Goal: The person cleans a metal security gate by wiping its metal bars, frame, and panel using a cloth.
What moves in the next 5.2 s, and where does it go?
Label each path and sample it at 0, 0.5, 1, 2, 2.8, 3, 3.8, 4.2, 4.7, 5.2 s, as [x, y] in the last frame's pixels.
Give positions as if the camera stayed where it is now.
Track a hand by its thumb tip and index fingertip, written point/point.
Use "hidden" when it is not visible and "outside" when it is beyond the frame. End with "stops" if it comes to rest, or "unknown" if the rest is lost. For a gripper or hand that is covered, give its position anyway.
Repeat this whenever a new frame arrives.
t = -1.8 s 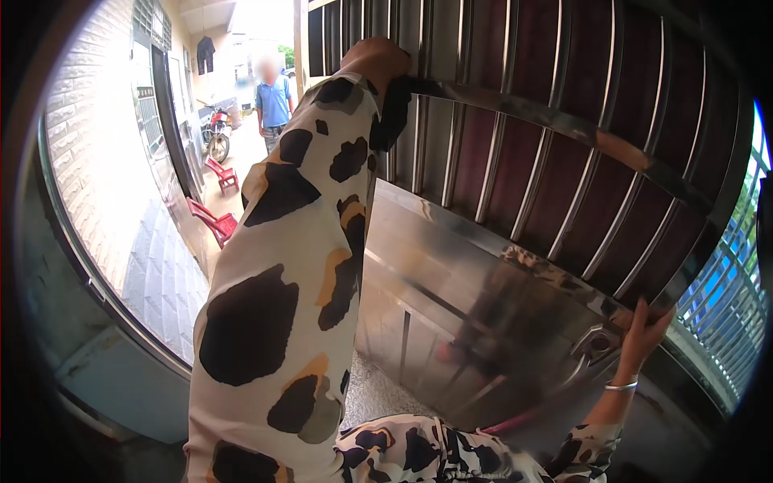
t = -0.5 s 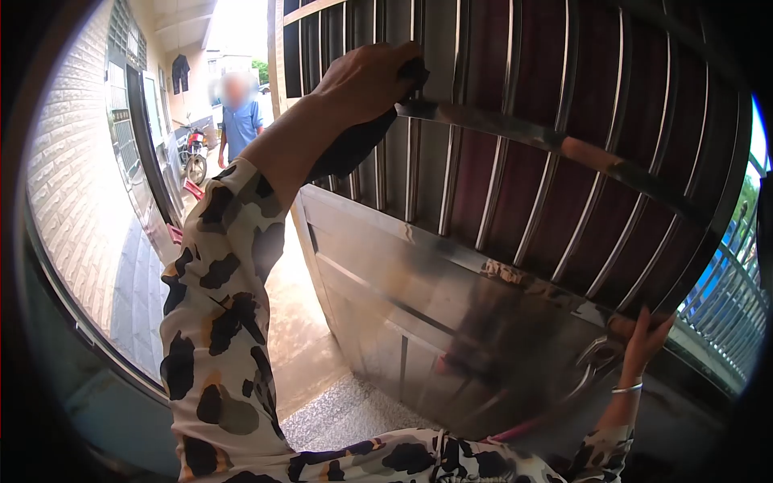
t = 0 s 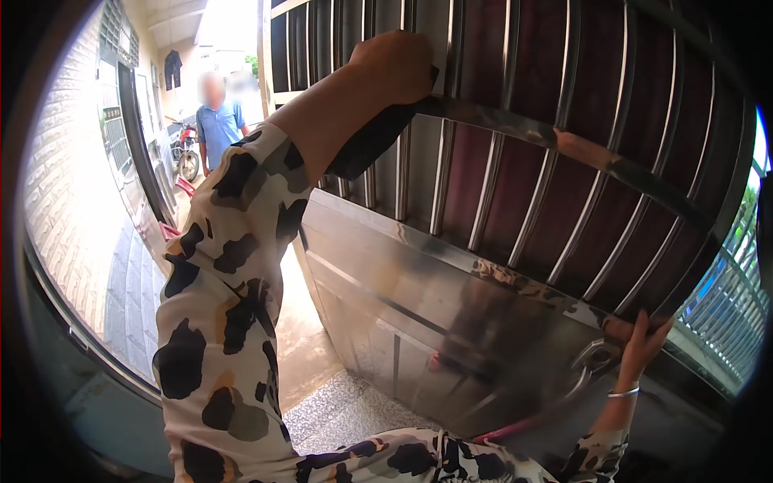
dark cleaning cloth: [374, 136] [375, 147] [370, 163] [392, 181] [414, 189] [391, 179] [347, 165] [354, 163] [350, 175] [353, 182]
left hand: [423, 73]/[414, 69] [438, 94]/[457, 54] [417, 130]/[459, 95] [453, 147]/[473, 82] [478, 143]/[491, 100] [454, 157]/[488, 100] [395, 135]/[432, 85] [396, 140]/[415, 99] [407, 158]/[416, 102] [415, 157]/[418, 102]

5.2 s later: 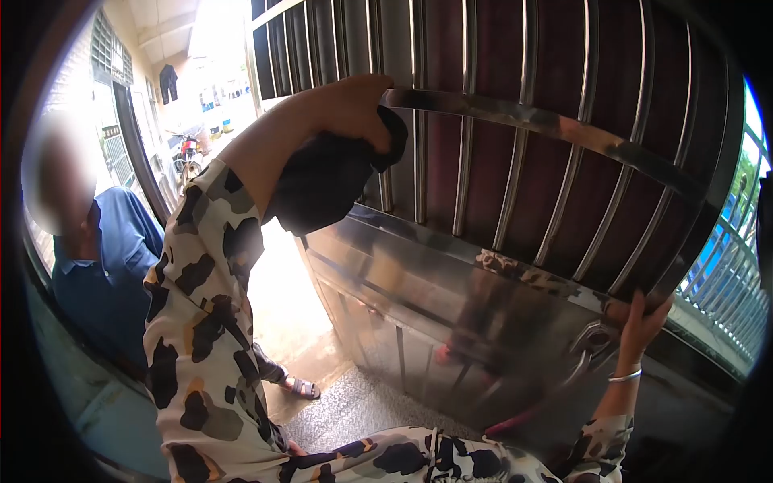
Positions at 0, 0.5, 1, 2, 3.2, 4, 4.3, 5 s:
dark cleaning cloth: [331, 176] [344, 174] [344, 179] [319, 181] [324, 165] [304, 156] [289, 146] [315, 150]
left hand: [386, 147]/[389, 96] [393, 129]/[397, 90] [389, 141]/[384, 106] [363, 141]/[382, 76] [372, 135]/[387, 94] [338, 128]/[362, 82] [320, 116]/[353, 83] [350, 90]/[350, 66]

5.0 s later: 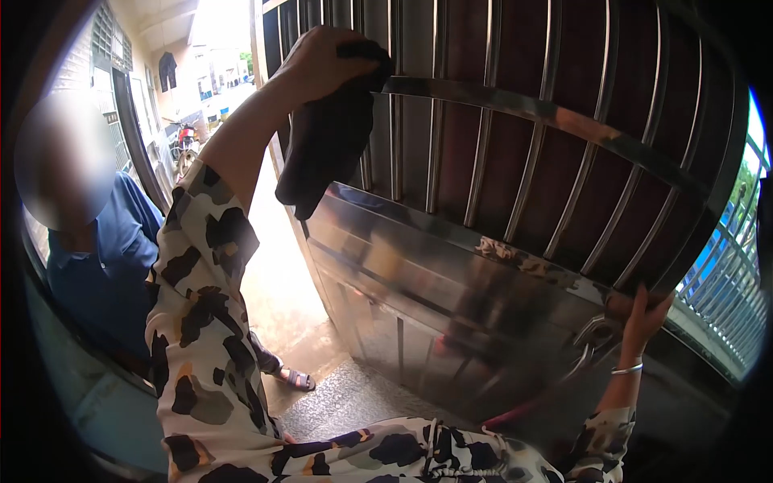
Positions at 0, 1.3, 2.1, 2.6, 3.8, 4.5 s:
dark cleaning cloth: [329, 135] [372, 156] [361, 161] [395, 141] [411, 161] [350, 239]
left hand: [369, 75]/[368, 51] [421, 83]/[423, 46] [397, 74]/[411, 48] [451, 50]/[462, 25] [461, 80]/[458, 52] [381, 176]/[394, 146]

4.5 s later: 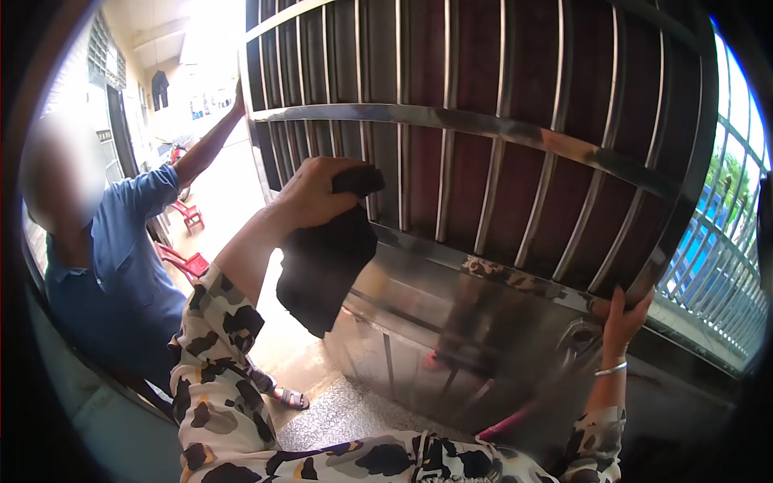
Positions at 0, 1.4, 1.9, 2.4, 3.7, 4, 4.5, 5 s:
dark cleaning cloth: [326, 256] [325, 170] [305, 166] [324, 174] [315, 206] [290, 210] [352, 169] [341, 165]
left hand: [352, 198]/[365, 169] [340, 105]/[341, 104] [323, 103]/[327, 75] [342, 106]/[341, 99] [360, 155]/[383, 103] [335, 159]/[348, 118] [385, 83]/[377, 72] [387, 84]/[389, 62]

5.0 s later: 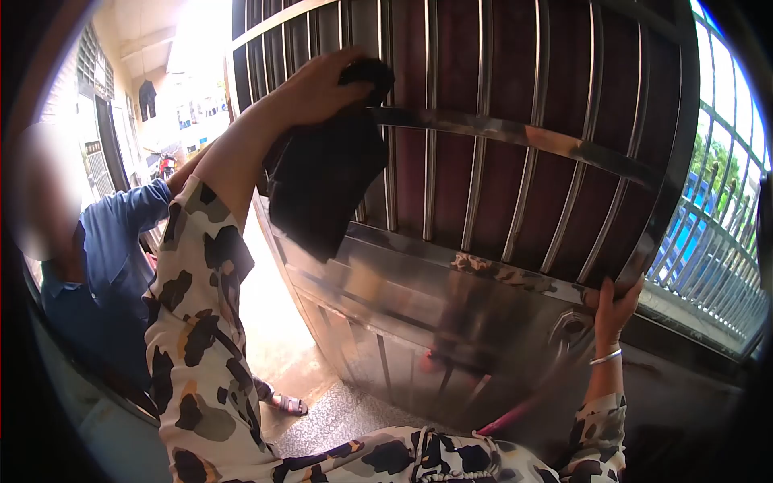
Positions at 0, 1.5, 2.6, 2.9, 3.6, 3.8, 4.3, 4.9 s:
dark cleaning cloth: [329, 169] [440, 194] [505, 195] [509, 273] [541, 303] [520, 354] [596, 233] [526, 135]
left hand: [370, 89]/[372, 67] [456, 106]/[452, 98] [500, 122]/[485, 115] [559, 188]/[549, 159] [552, 228]/[540, 200] [543, 298]/[532, 269] [408, 226]/[393, 191] [403, 205]/[384, 182]
right hand: [608, 278]/[640, 265] [604, 280]/[633, 264] [606, 279]/[635, 261] [606, 284]/[635, 263] [605, 282]/[633, 260] [609, 313]/[652, 277] [604, 154]/[634, 104] [522, 41]/[579, 22]

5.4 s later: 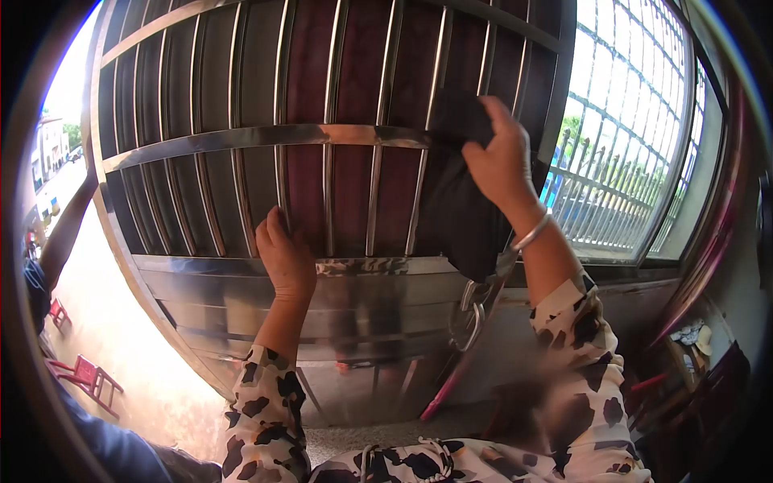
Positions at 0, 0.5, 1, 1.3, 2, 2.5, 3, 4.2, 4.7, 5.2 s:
dark cleaning cloth: [465, 193] [471, 129] [539, 180] [506, 120] [570, 203] [547, 205] [551, 216] [549, 213] [497, 204] [569, 204]
right hand: [470, 139]/[478, 98] [479, 70]/[500, 40] [543, 134]/[560, 108] [514, 57]/[546, 44] [558, 168]/[549, 127] [510, 158]/[466, 119] [526, 181]/[488, 152] [510, 162]/[483, 131] [460, 125]/[454, 120] [520, 122]/[504, 109]

